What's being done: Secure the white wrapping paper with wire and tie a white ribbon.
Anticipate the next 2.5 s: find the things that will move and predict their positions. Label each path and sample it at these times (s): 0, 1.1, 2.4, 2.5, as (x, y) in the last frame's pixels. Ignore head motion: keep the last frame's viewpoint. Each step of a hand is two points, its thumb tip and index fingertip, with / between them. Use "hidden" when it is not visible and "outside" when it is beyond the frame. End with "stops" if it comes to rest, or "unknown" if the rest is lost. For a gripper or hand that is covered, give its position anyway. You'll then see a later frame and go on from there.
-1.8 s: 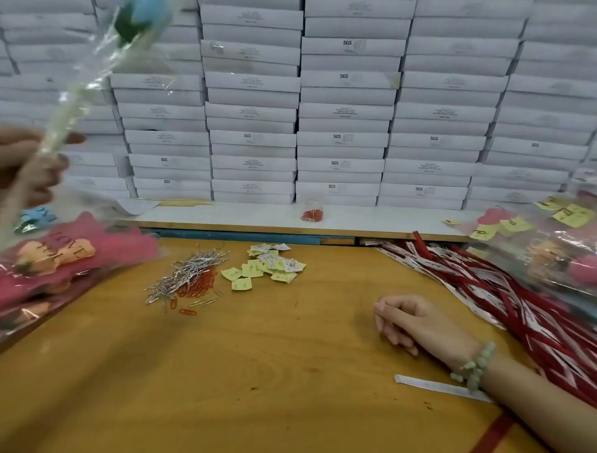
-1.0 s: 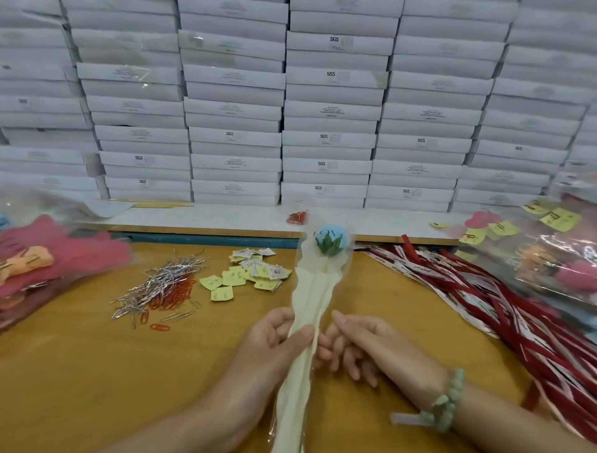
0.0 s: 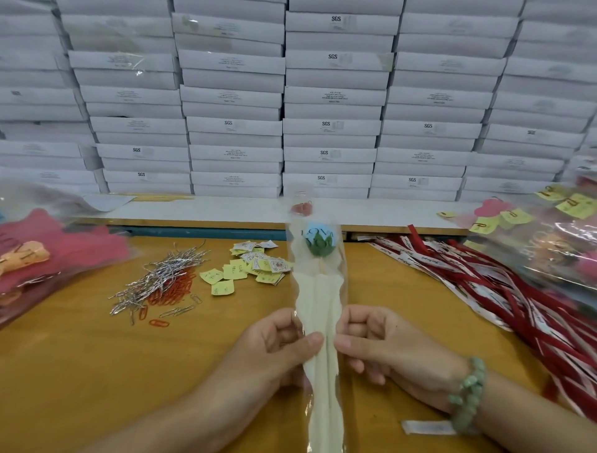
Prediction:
left hand: (327, 341)/(333, 334) (334, 358)/(333, 352) (344, 374)/(321, 352) (343, 370)/(328, 355)
right hand: (330, 346)/(332, 342) (336, 338)/(334, 330) (336, 362)/(320, 325) (333, 360)/(321, 324)

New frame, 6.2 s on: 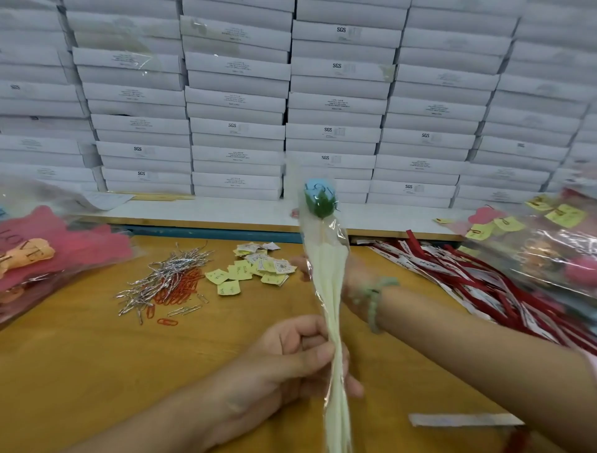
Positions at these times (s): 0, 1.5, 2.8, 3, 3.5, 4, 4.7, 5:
silver wire twist tie: hidden (331, 341) (337, 335) (339, 333) (336, 330) (331, 326) (333, 330) (336, 335)
left hand: (346, 347)/(347, 344) (337, 349)/(350, 344) (352, 363)/(347, 338) (339, 336)/(344, 337) (336, 332)/(335, 340) (326, 329)/(335, 338) (329, 339)/(331, 338) (333, 344)/(333, 336)
right hand: (312, 273)/(307, 274) (329, 339)/(347, 347) (341, 331)/(361, 335) (341, 331)/(355, 333) (349, 330)/(351, 329) (348, 340)/(357, 332) (341, 347)/(340, 326) (341, 350)/(345, 329)

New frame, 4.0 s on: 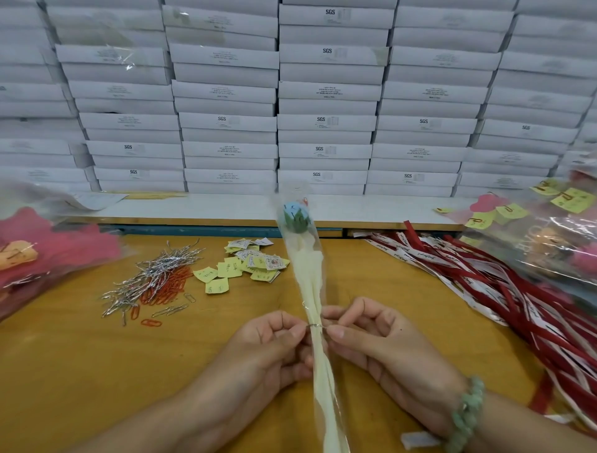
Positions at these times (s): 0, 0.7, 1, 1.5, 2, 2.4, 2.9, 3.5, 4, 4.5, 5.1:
silver wire twist tie: (315, 325) (317, 329) (320, 334) (319, 338) (317, 333) (318, 332) (320, 329) (319, 329) (322, 338) (318, 330) (321, 338)
left hand: (310, 327)/(318, 338) (314, 339)/(315, 338) (315, 344)/(318, 335) (329, 351)/(326, 348) (323, 351)/(327, 348) (323, 353)/(321, 343) (321, 345)/(324, 338) (321, 350)/(324, 342) (320, 345)/(322, 328) (315, 345)/(319, 333) (321, 348)/(323, 332)
right hand: (332, 339)/(342, 330) (324, 347)/(326, 325) (325, 350)/(331, 328) (320, 350)/(327, 332) (323, 336)/(326, 334) (323, 337)/(324, 333) (326, 335)/(321, 331) (324, 331)/(324, 339) (326, 336)/(334, 348) (312, 358)/(318, 332) (321, 334)/(324, 350)

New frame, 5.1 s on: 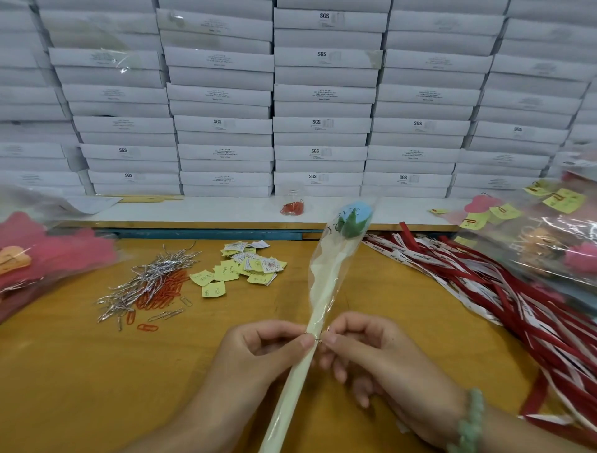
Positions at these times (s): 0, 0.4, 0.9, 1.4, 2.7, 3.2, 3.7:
blue flower in white paper and clear sleeve: (314, 328) (315, 328) (310, 327) (308, 333) (297, 324) hidden hidden
silver wire twist tie: (318, 340) (319, 342) (314, 340) (307, 340) (297, 325) hidden hidden
left hand: (318, 351)/(320, 334) (317, 354)/(319, 336) (320, 351)/(315, 332) (334, 363)/(307, 332) (313, 341)/(321, 336) unknown
right hand: (318, 337)/(321, 352) (320, 335)/(325, 328) (318, 343)/(323, 352) (310, 349)/(311, 364) (314, 337)/(323, 371) unknown

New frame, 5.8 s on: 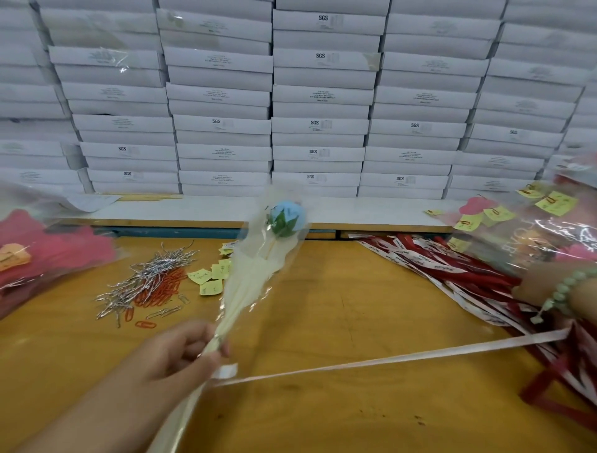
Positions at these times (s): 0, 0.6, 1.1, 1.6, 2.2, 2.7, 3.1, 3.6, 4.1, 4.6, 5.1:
white printed ribbon: hidden hidden hidden (346, 359) (319, 352) (304, 329) (318, 328) (316, 333) (308, 335) (313, 334) (316, 331)

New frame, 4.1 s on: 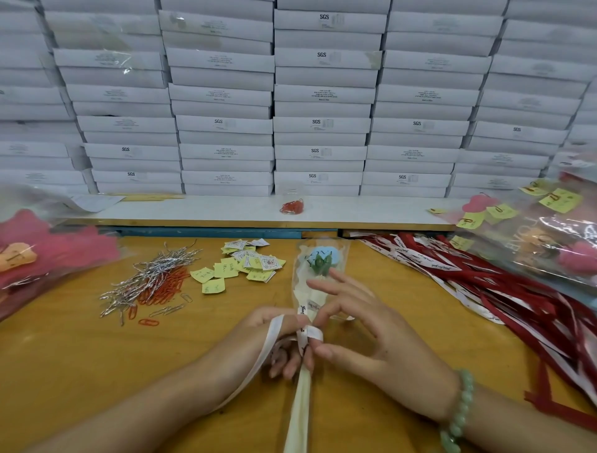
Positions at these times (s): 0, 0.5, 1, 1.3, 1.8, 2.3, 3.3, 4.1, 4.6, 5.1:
left hand: (315, 317)/(321, 349) (319, 316)/(318, 343) (318, 321)/(324, 346) (320, 325)/(323, 350) (320, 319)/(327, 346) (319, 320)/(329, 345) (318, 324)/(320, 320) (315, 325)/(303, 311) (324, 348)/(320, 332) (330, 356)/(324, 341)
right hand: (312, 348)/(312, 331) (327, 330)/(333, 340) (326, 332)/(340, 329) (319, 330)/(318, 346) (332, 316)/(330, 337) (365, 276)/(354, 302) (337, 309)/(333, 316) (317, 340)/(316, 327) (308, 348)/(317, 339) (319, 333)/(330, 332)

